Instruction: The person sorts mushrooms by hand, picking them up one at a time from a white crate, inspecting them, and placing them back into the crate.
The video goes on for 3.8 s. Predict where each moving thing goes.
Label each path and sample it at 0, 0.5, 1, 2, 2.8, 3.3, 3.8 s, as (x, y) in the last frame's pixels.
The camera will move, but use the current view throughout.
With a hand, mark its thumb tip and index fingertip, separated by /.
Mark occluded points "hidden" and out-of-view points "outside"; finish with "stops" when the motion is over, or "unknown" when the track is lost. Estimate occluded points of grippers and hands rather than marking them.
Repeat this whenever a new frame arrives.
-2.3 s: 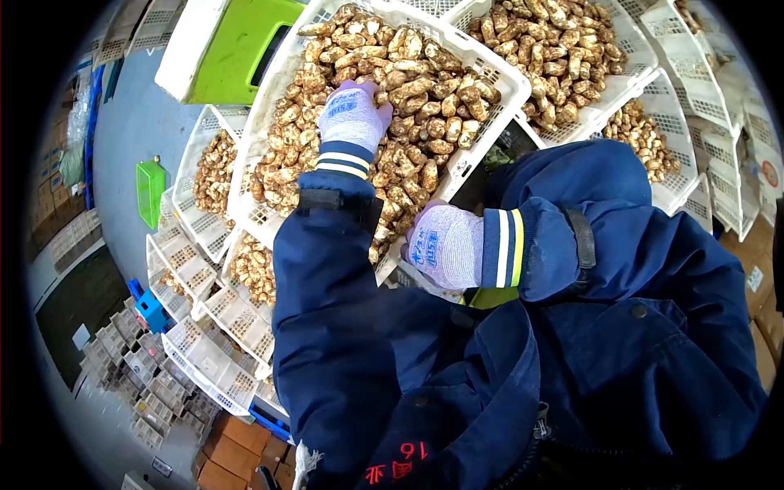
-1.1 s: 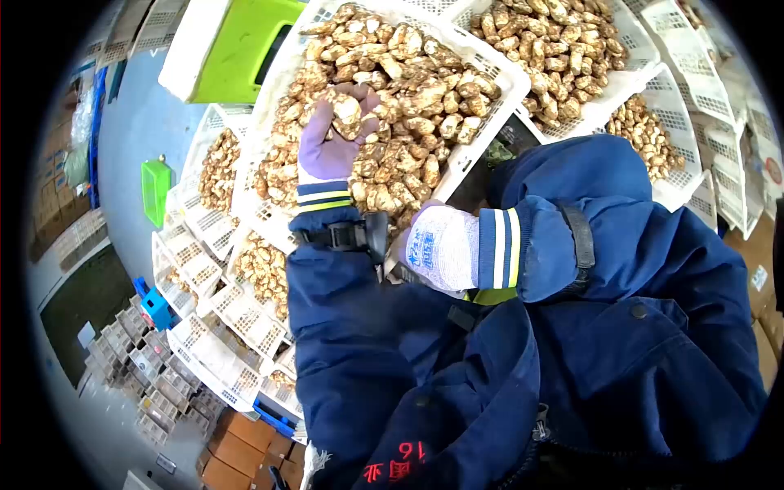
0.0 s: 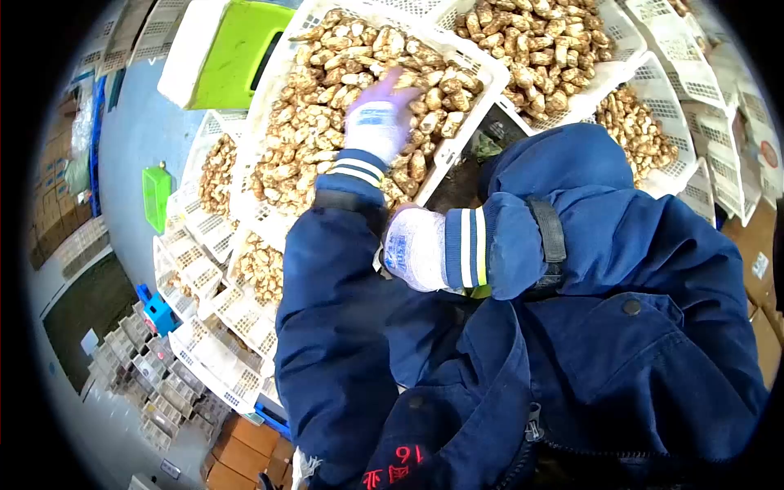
left hand: (404, 108)/(415, 90) (419, 114)/(407, 88) (368, 137)/(362, 105) (338, 121)/(335, 104) (606, 116)/(599, 39) (382, 108)/(374, 87) (307, 197)/(303, 172)
right hand: (414, 263)/(415, 259) (416, 257)/(418, 250) (426, 227)/(425, 223) (416, 259)/(415, 252) (395, 252)/(405, 245) (401, 250)/(405, 244) (413, 258)/(409, 247)

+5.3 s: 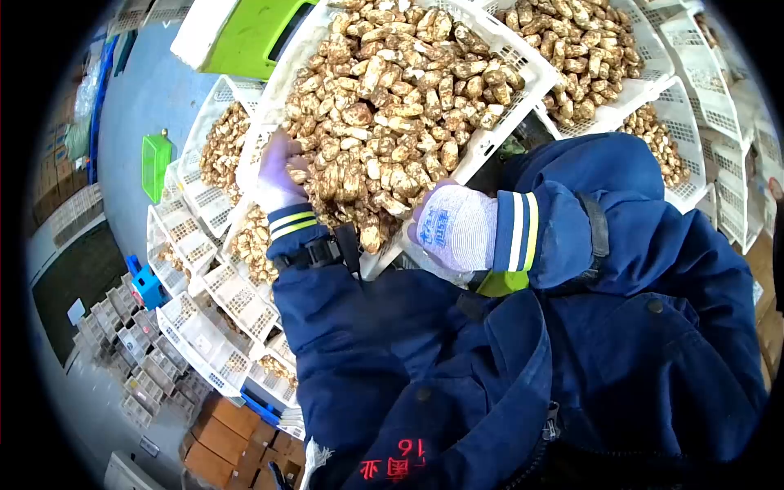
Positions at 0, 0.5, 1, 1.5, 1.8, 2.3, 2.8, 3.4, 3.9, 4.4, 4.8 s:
brown and cream mushroom: hidden hidden hidden (345, 188) (354, 194) (370, 206) (451, 199) hidden hidden hidden hidden
left hand: (281, 136)/(283, 131) (297, 120)/(287, 100) (389, 164)/(362, 148) (318, 192)/(330, 153) (404, 151)/(388, 143) (353, 160)/(389, 139) (394, 183)/(438, 118) (339, 212)/(320, 183) (472, 166)/(448, 77) (402, 162)/(400, 141) (320, 199)/(309, 184)
right hand: (438, 239)/(436, 230) (423, 267)/(423, 258) (423, 262)/(423, 256) (433, 259)/(435, 251) (434, 256)/(435, 249) (437, 266)/(438, 257) (450, 270)/(434, 260) (437, 264)/(437, 254) (417, 290)/(415, 284) (401, 286)/(404, 282) (455, 282)/(452, 272)

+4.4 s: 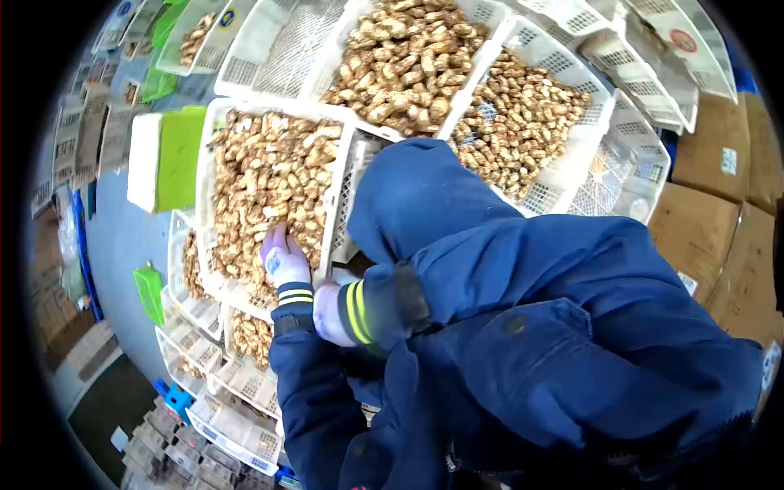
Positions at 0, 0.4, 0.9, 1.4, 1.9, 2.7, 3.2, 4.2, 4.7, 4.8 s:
brown and cream mushroom: hidden hidden hidden hidden (244, 294) hidden hidden (236, 269) hidden hidden
left hand: (288, 236)/(282, 223) (250, 283)/(242, 275) (251, 283)/(242, 274) (271, 240)/(262, 234) (233, 304)/(231, 284) (271, 244)/(260, 246) (266, 241)/(262, 226) (200, 263)/(210, 230) (251, 184)/(251, 171) (284, 169)/(274, 162)
right hand: (320, 326)/(325, 323) (351, 309)/(347, 303) (359, 302)/(358, 294) (352, 308)/(351, 304) (356, 318)/(351, 317) (362, 329)/(361, 323) (349, 331)/(343, 323) (358, 329)/(363, 326) (355, 326)/(356, 321) (362, 320)/(365, 315)

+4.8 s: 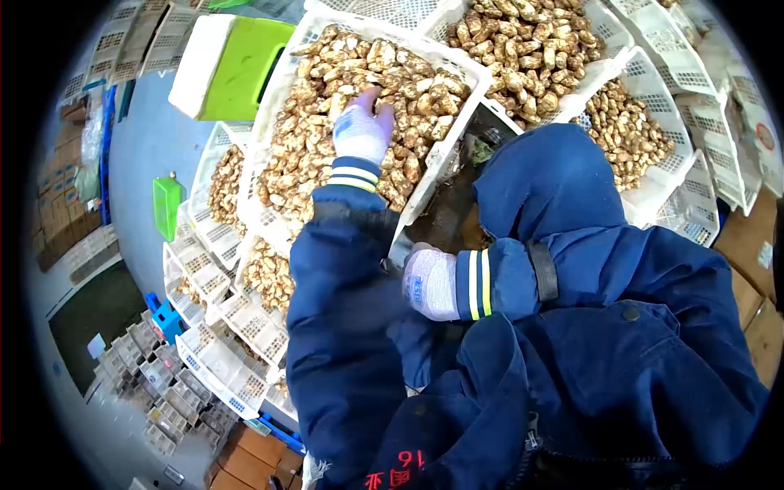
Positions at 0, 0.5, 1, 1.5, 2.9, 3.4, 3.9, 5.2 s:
brown and cream mushroom: hidden (357, 112) hidden hidden (202, 198) hidden hidden hidden
left hand: (388, 106)/(375, 94) (347, 100)/(353, 86) (373, 85)/(352, 80) (375, 81)/(369, 75) (185, 185)/(193, 182) (432, 63)/(404, 55) (394, 47)/(371, 42) (350, 55)/(341, 40)
right hand: (426, 296)/(431, 291) (432, 283)/(430, 279) (431, 275)/(431, 275) (437, 279)/(434, 276) (429, 283)/(421, 273) (433, 275)/(429, 268) (423, 264)/(425, 264) (427, 252)/(427, 250)

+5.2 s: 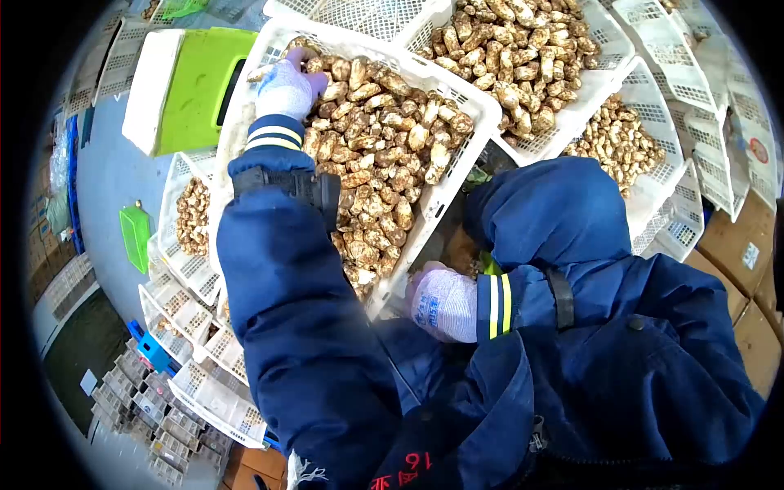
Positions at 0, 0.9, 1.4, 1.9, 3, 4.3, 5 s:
brown and cream mushroom: hidden hidden (263, 160) (301, 102) (273, 154) hidden hidden
left hand: (323, 77)/(310, 56) (288, 117)/(273, 102) (282, 160)/(271, 137) (332, 100)/(321, 85) (323, 149)/(311, 120) (371, 107)/(349, 78) (334, 114)/(326, 102)
right hand: (428, 307)/(428, 305) (416, 315)/(416, 313) (417, 323)/(419, 320) (425, 317)/(420, 312) (417, 334)/(417, 331) (420, 319)/(427, 319) (427, 330)/(426, 326)

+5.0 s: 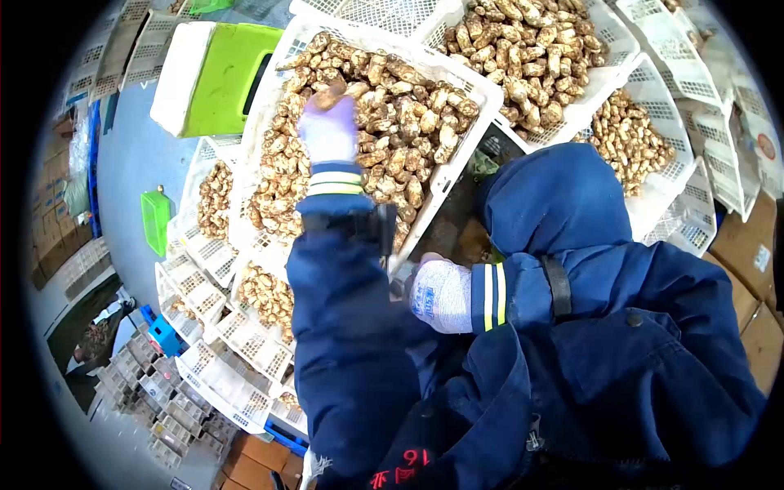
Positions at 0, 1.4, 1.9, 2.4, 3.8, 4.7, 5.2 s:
brown and cream mushroom: hidden hidden (346, 333) (366, 379) (329, 290) hidden hidden
brown and cream mushroom: hidden hidden (364, 307) (372, 345) (332, 249) hidden hidden
left hand: (352, 97)/(346, 87) (334, 283)/(325, 268) (365, 324)/(353, 315) (355, 384)/(342, 355) (307, 296)/(316, 265) (338, 173)/(328, 154) (287, 222)/(290, 204)
right hand: (432, 304)/(431, 301) (374, 276)/(362, 252) (375, 313)/(361, 299) (396, 353)/(370, 329) (350, 271)/(347, 250) (383, 264)/(388, 254) (388, 227)/(390, 218)

